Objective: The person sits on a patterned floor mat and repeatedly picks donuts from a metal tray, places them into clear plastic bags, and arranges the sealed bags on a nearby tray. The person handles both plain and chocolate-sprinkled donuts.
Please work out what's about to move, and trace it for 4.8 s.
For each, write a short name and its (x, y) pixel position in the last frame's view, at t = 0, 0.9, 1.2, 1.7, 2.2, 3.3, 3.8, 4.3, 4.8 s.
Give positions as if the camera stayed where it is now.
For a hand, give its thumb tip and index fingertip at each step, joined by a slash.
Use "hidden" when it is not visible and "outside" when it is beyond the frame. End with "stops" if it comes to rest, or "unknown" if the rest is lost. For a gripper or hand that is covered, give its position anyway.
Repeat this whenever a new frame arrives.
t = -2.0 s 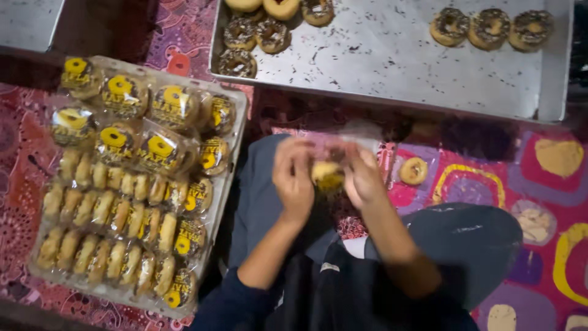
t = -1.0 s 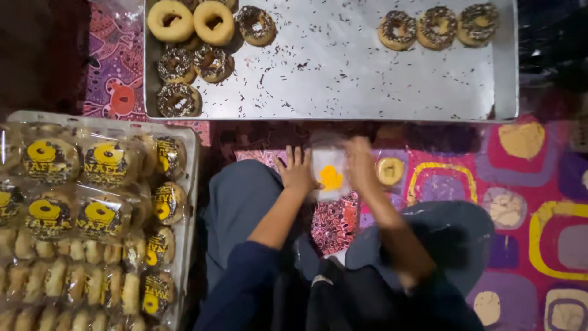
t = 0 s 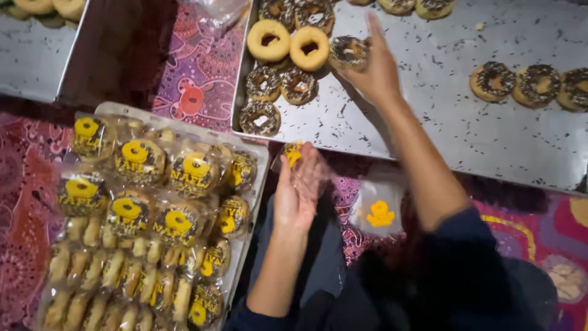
chocolate-sprinkled donut: (349, 53) (434, 295) (431, 318) outside (310, 277) (460, 236) stops
donut with plain underside and sprinkled top: (310, 48) (310, 48) (310, 48) (310, 48) (310, 48) (310, 48) (308, 58) (383, 244) (424, 250)
clear plastic bag with yellow label: (301, 164) (412, 268) outside outside (310, 278) (458, 237) stops
clear plastic bag with yellow label: hidden hidden hidden hidden hidden (364, 204) (272, 205) (357, 219) (418, 241)
left hand: (280, 156)/(307, 144) (422, 274)/(412, 235) (421, 298)/(423, 294) (417, 289)/(427, 280) (297, 276)/(288, 272) (359, 206)/(332, 175) (241, 188)/(260, 180) (373, 236)/(368, 201) (421, 257)/(424, 240)
right hand: (332, 75)/(373, 13) (441, 245)/(435, 234) (460, 302)/(462, 287) (411, 308)/(400, 287) (327, 259)/(327, 264) (364, 199)/(359, 192) (303, 71)/(311, 57) (405, 240)/(386, 226) (449, 302)/(484, 251)

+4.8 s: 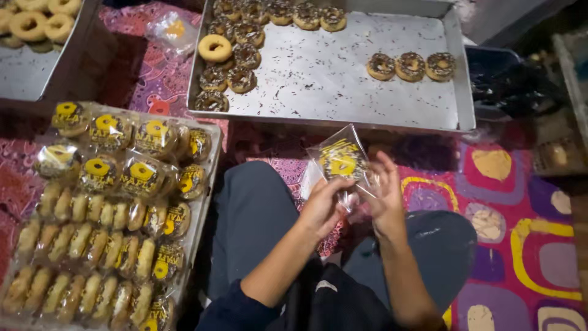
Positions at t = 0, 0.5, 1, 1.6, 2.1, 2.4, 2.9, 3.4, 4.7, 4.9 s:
donut in a clear bag with yellow label: (377, 188) (377, 188) (377, 188) (377, 188) (377, 188) (377, 188) (377, 188) (377, 188) (356, 198) (353, 201)
chocolate-sprinkled donut: (387, 185) (387, 185) (387, 185) (387, 185) (387, 185) (387, 185) (370, 190) (269, 260) hidden hidden
donut with plain underside and sprinkled top: (343, 163) (361, 217) (349, 224) (334, 245) (289, 193) (268, 197) (376, 186) (283, 241) (15, 205) (7, 210)
clear plastic bag with yellow label: (385, 186) (385, 186) (385, 186) (385, 186) (385, 186) (385, 186) (370, 191) (269, 263) hidden hidden
clear plastic bag with yellow label: (342, 164) (359, 214) (348, 224) (334, 241) (289, 191) (269, 200) (376, 188) (284, 240) (15, 205) (7, 210)
left hand: (346, 179)/(351, 172) (359, 204)/(367, 206) (348, 212)/(355, 210) (338, 208)/(355, 202) (270, 175)/(273, 170) (261, 210)/(257, 206) (368, 187)/(366, 180) (263, 267)/(272, 229) outside outside
right hand: (364, 198)/(385, 159) (379, 215)/(378, 201) (370, 235)/(370, 221) (339, 241)/(340, 231) (310, 160)/(303, 163) (289, 197)/(288, 200) (384, 191)/(385, 187) (297, 237)/(285, 238) (344, 192)/(369, 190) (342, 200)/(365, 194)

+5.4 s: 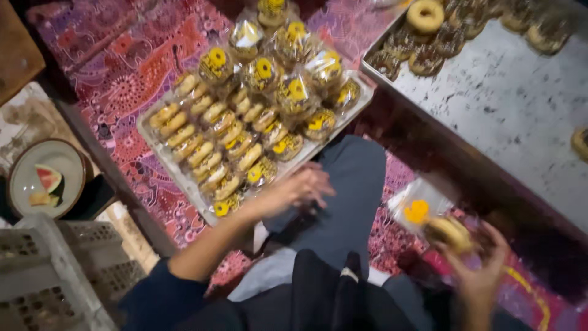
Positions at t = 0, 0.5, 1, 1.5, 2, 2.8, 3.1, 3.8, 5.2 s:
donut sealed in a clear bag: (443, 238) (276, 166) hidden hidden hidden hidden hidden hidden hidden
donut in a clear bag with yellow label: (452, 233) (280, 155) (224, 82) (209, 81) (250, 88) stops
donut with plain underside and sprinkled top: (425, 15) (425, 15) (425, 15) (425, 15) (425, 15) (425, 15) outside (449, 216) (452, 282)
clear plastic bag with yellow label: hidden hidden hidden hidden (445, 187) (416, 125) (379, 109) (475, 162) (456, 272)
left hand: (301, 171)/(308, 166) (260, 167)/(263, 153) (216, 87)/(220, 88) (203, 83)/(184, 82) (424, 190)/(427, 160) (388, 118)/(401, 124) (349, 92)/(366, 95) (477, 168)/(477, 144) (470, 255)/(490, 262)
right hand: (446, 245)/(480, 231) (341, 248)/(359, 212) (448, 264)/(462, 248) (468, 259)/(474, 244) (476, 204)/(478, 188) (416, 192)/(414, 173) (423, 15)/(427, 9) (476, 218)/(465, 201) (424, 276)/(429, 261)

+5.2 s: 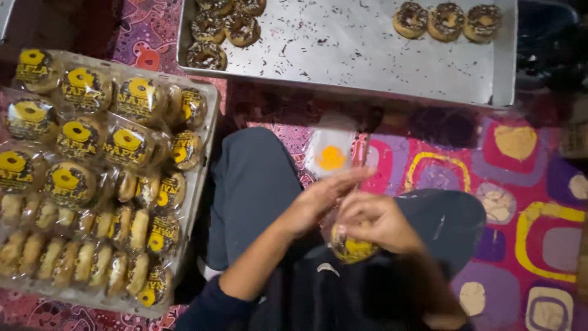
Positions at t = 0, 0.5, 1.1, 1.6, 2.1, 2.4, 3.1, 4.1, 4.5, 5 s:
donut with plain underside and sprinkled top: (354, 242) (299, 208) (305, 186) (382, 157) stops
chocolate-sprinkled donut: (243, 31) (243, 31) (243, 31) (243, 31) (243, 31) (254, 31) (334, 136) (381, 240) (299, 174) (346, 162)
clear plastic bag with yellow label: (350, 234) (292, 203) (304, 185) (382, 157) stops
clear plastic bag with yellow label: hidden hidden hidden (326, 150) (278, 116) (213, 113) (328, 130) (382, 239) (299, 175) (346, 162)
left hand: (350, 215)/(368, 208) (274, 168)/(281, 164) (290, 195)/(287, 181) (315, 169)/(305, 129) (271, 122)/(290, 119) (208, 114)/(227, 101) (340, 130)/(345, 124) (380, 203)/(402, 198) (278, 186)/(280, 184) (307, 196)/(298, 170)
right hand: (345, 238)/(342, 221) (317, 160)/(304, 163) (326, 179)/(329, 168) (317, 142)/(313, 137) (295, 175)/(285, 149) (247, 51)/outside (338, 169)/(389, 110) (364, 232)/(356, 215) (326, 177)/(321, 177) (355, 166)/(360, 157)

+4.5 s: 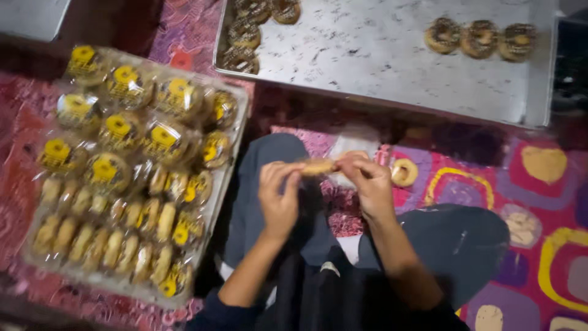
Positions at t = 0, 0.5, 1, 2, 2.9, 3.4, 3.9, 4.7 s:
chocolate-sprinkled donut: (317, 166) (366, 160) (412, 157) stops
chocolate-sprinkled donut: (240, 62) (240, 62) (240, 62) (287, 63) (400, 153) (377, 193) (356, 229) (406, 151)
clear plastic bag with yellow label: (317, 166) (366, 159) (411, 159) stops
clear plastic bag with yellow label: hidden hidden (348, 153) (251, 119) (394, 152) (390, 208) (356, 224) (405, 153)
left hand: (295, 178)/(297, 176) (324, 191)/(316, 165) (334, 162)/(326, 126) (228, 109)/(244, 92) (385, 145)/(388, 134) (384, 208)/(389, 203) (346, 182)/(353, 184) (338, 151)/(321, 125)
right hand: (344, 173)/(339, 173) (374, 166)/(380, 156) (334, 135)/(334, 133) (301, 85)/(329, 9) (419, 171)/(425, 147) (451, 159)/(464, 141) (372, 197)/(362, 187) (415, 159)/(422, 156)

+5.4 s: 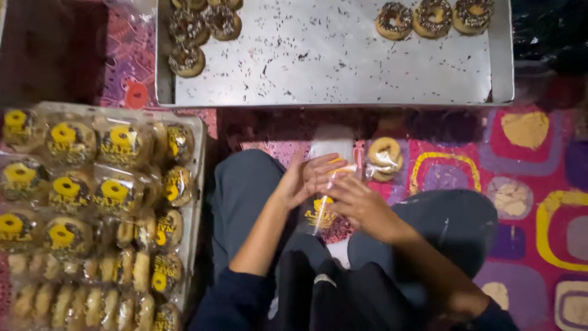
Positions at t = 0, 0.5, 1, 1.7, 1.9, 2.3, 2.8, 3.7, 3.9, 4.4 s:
chocolate-sprinkled donut: (384, 154) (384, 154) (384, 154) (384, 154) (384, 154) (384, 154) (384, 154) (384, 154) (384, 154) (380, 176)
chocolate-sprinkled donut: (223, 23) (223, 23) (223, 23) (316, 170) (350, 189) (340, 178) (374, 262) (271, 192) (299, 202) (385, 170)
clear plastic bag with yellow label: (384, 156) (384, 156) (384, 156) (384, 156) (384, 156) (384, 156) (384, 156) (384, 156) (384, 156) (381, 181)
clear plastic bag with yellow label: (326, 200) (318, 201) (187, 167) (271, 153) (291, 157) (328, 174) (371, 264) (270, 198) (299, 207) (385, 171)
left hand: (313, 161)/(331, 158) (308, 171)/(320, 156) (159, 155)/(185, 140) (249, 144)/(268, 132) (274, 153)/(288, 139) (344, 171)/(350, 162) (368, 239)/(378, 230) (257, 216)/(253, 215) (287, 222)/(282, 215) (366, 187)/(357, 164)
right hand: (349, 215)/(332, 204) (316, 206)/(317, 191) (248, 72)/(258, 31) (313, 185)/(366, 136) (344, 202)/(386, 175) (373, 212)/(433, 169) (388, 253)/(387, 239) (303, 205)/(302, 204) (317, 205)/(317, 199) (399, 177)/(397, 167)

